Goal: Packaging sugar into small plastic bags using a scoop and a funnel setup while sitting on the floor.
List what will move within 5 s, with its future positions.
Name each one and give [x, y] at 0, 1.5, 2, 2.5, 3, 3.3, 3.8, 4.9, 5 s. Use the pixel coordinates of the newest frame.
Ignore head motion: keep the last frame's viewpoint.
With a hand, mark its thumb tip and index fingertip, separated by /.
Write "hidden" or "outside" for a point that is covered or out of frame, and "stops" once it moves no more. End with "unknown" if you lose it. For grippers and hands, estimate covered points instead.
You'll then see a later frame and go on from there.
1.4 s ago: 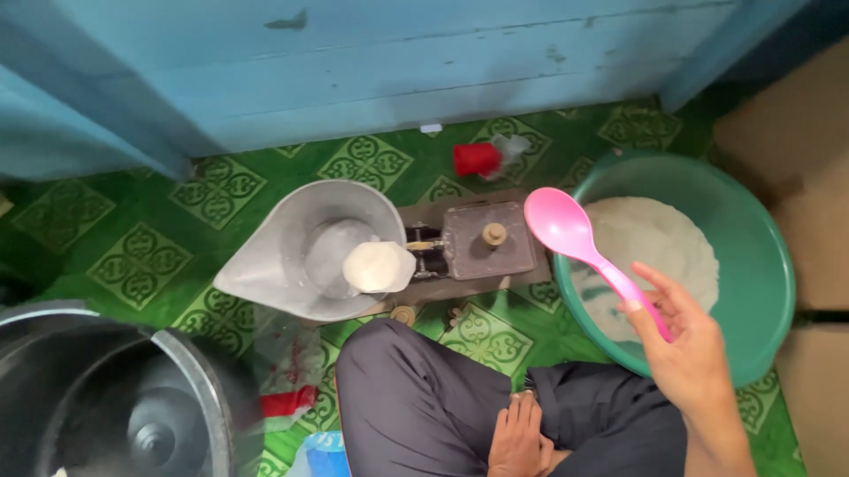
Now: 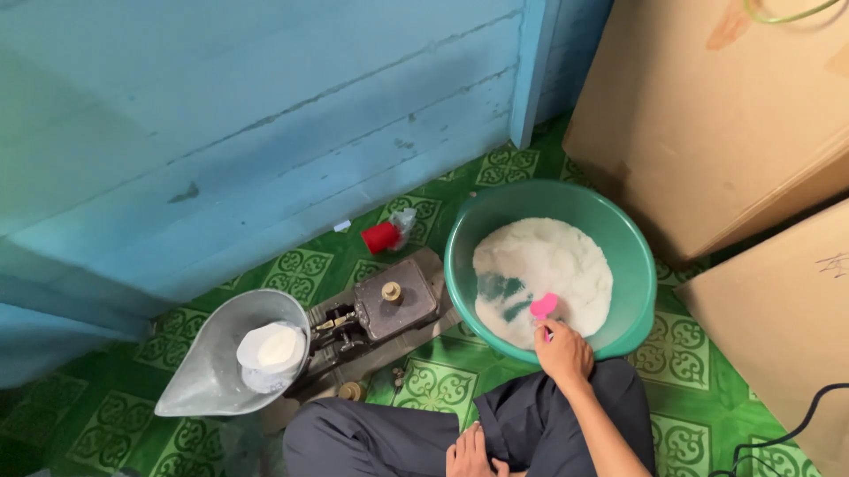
pink plastic spoon: [545, 313] [525, 307] [523, 309] [520, 308] [516, 311] [521, 306] [525, 297] [528, 273] [529, 276]
left hand: [498, 460]/[480, 423] [542, 312]/[523, 311] [527, 317]/[527, 317] [523, 321]/[515, 314] [517, 329]/[518, 333] [517, 323]/[510, 320] [519, 313]/[513, 314] [519, 310]/[519, 306] [519, 310]/[521, 310]
right hand: [541, 331]/[539, 328] [551, 324]/[547, 311] [524, 392]/[534, 364] [473, 424]/[476, 392] [473, 424]/[474, 404] [473, 418]/[478, 411] [475, 421]/[476, 408] [473, 434]/[471, 413] [475, 439]/[472, 416]

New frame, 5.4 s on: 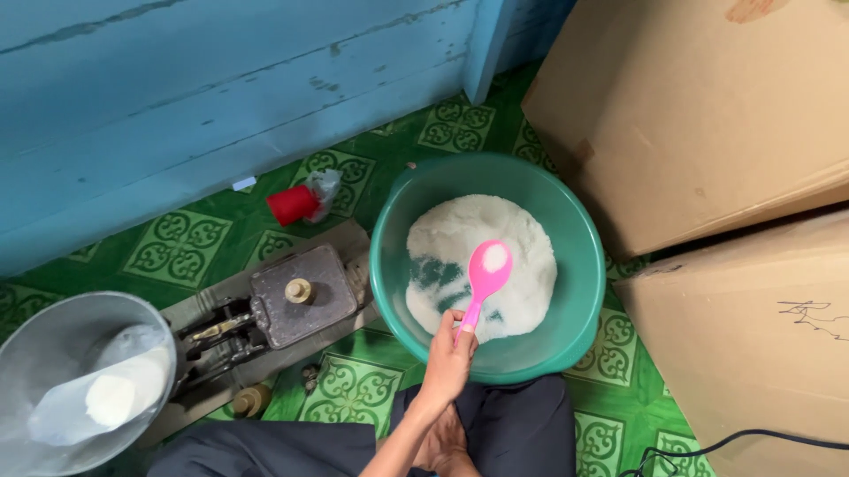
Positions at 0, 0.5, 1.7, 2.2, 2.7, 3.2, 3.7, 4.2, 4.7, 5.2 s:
pink plastic spoon: [484, 281] [426, 334] outside outside outside outside outside outside outside [330, 366]
left hand: [468, 328]/[470, 324] [409, 401]/[409, 381] outside outside outside outside outside outside outside [300, 428]/[295, 416]
right hand: outside/[419, 458] [414, 433]/[415, 407] [412, 423]/[419, 416] [411, 428]/[417, 419] [415, 430]/[420, 419] [411, 430]/[415, 422] [412, 431]/[417, 423] [411, 429]/[417, 421] [407, 429]/[415, 423] [402, 429]/[409, 423]

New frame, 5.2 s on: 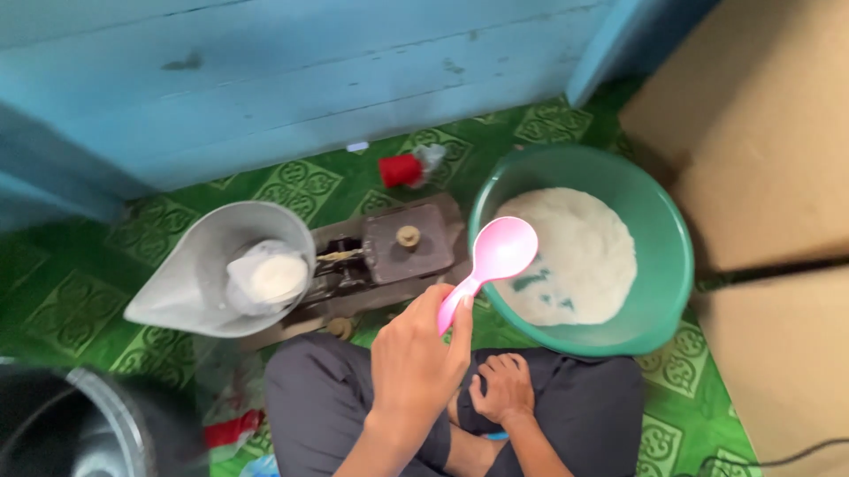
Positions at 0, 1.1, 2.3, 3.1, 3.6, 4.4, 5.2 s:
pink plastic spoon: [491, 262] [572, 225] [601, 242] [535, 252] [382, 319] [193, 334] [212, 299]
left hand: [461, 307]/[453, 300] [543, 250]/[546, 240] [564, 273]/[567, 268] [505, 300]/[495, 287] [351, 382]/[340, 350] [174, 387]/[152, 356] [185, 334]/[188, 332]

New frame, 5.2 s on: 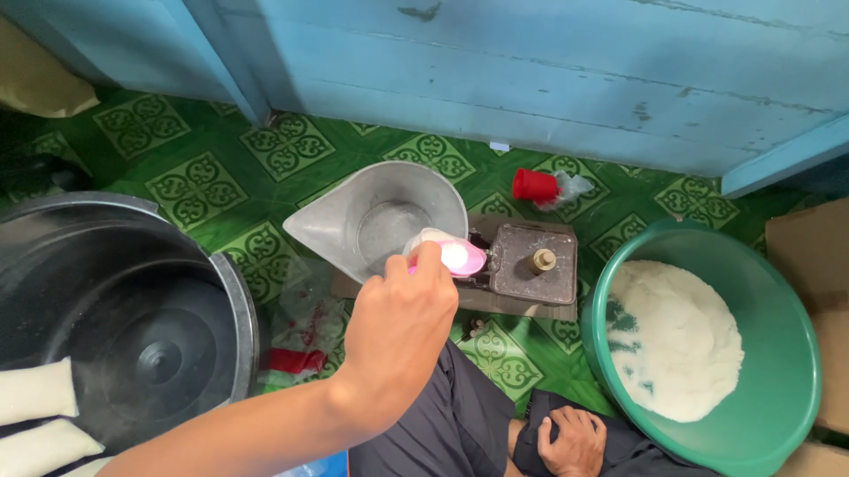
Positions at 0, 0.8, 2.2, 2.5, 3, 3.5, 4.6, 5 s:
pink plastic spoon: [451, 260] [459, 255] [720, 366] [685, 385] [673, 332] [671, 306] [707, 303] [727, 310]
left hand: [413, 281]/[417, 280] [417, 262]/[422, 268] [672, 387]/[680, 367] [663, 372]/[658, 363] [651, 342]/[636, 332] [656, 329]/[643, 325] [687, 333]/[677, 324] [706, 347]/[693, 335]

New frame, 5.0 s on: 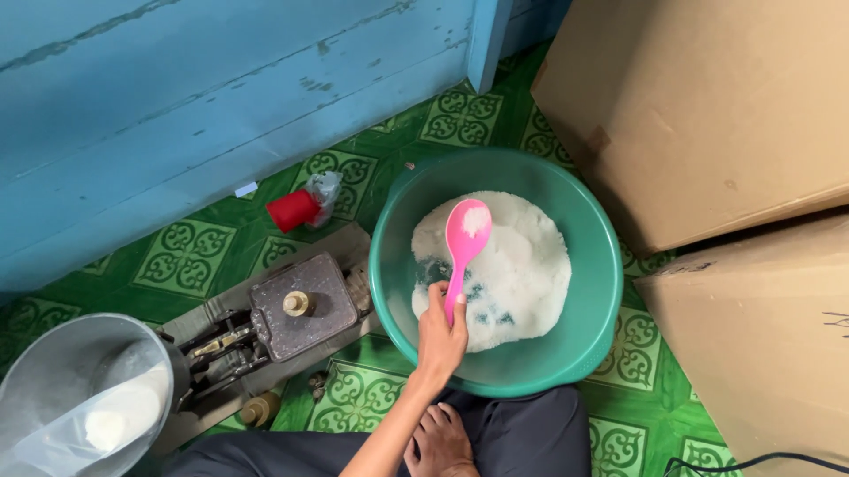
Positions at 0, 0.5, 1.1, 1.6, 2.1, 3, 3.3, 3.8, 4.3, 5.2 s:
pink plastic spoon: [464, 246] [469, 269] [383, 320] outside outside outside outside outside outside outside
left hand: [459, 297]/[452, 288] [457, 311]/[454, 308] [365, 387]/[360, 366] outside outside outside outside outside outside outside

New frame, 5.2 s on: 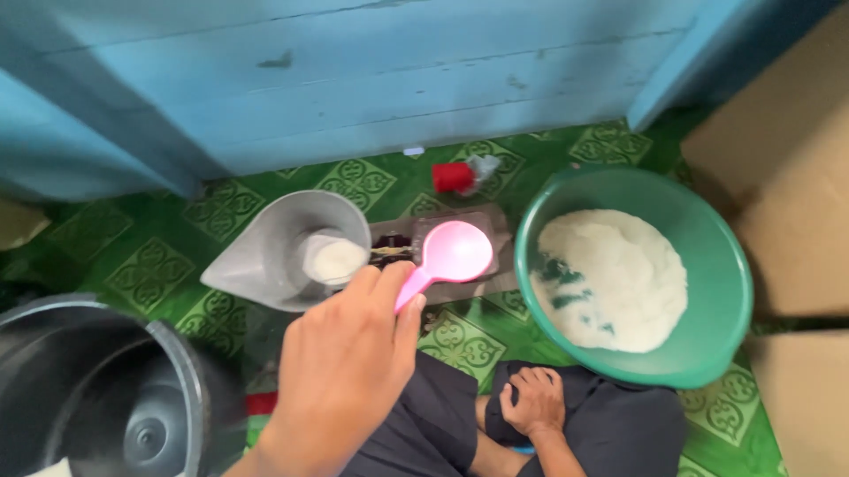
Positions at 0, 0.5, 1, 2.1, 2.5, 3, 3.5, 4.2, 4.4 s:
pink plastic spoon: [444, 261] [585, 301] [618, 293] [640, 280] [644, 268] [643, 263] [642, 259] [490, 277] [416, 295]
left hand: [412, 307]/[407, 278] [565, 315]/[555, 305] [602, 311]/[595, 298] [624, 304]/[617, 291] [620, 303]/[624, 282] [620, 296]/[614, 280] [619, 305]/[612, 280] [466, 347]/[463, 309] [396, 367]/[394, 333]
right hand: [507, 386]/[512, 384] [509, 389]/[514, 385] [510, 393]/[511, 379] [503, 403]/[504, 381] [499, 405]/[502, 383] [497, 406]/[500, 383] [478, 451]/[486, 426] [513, 387]/[518, 388] [513, 386]/[517, 384]

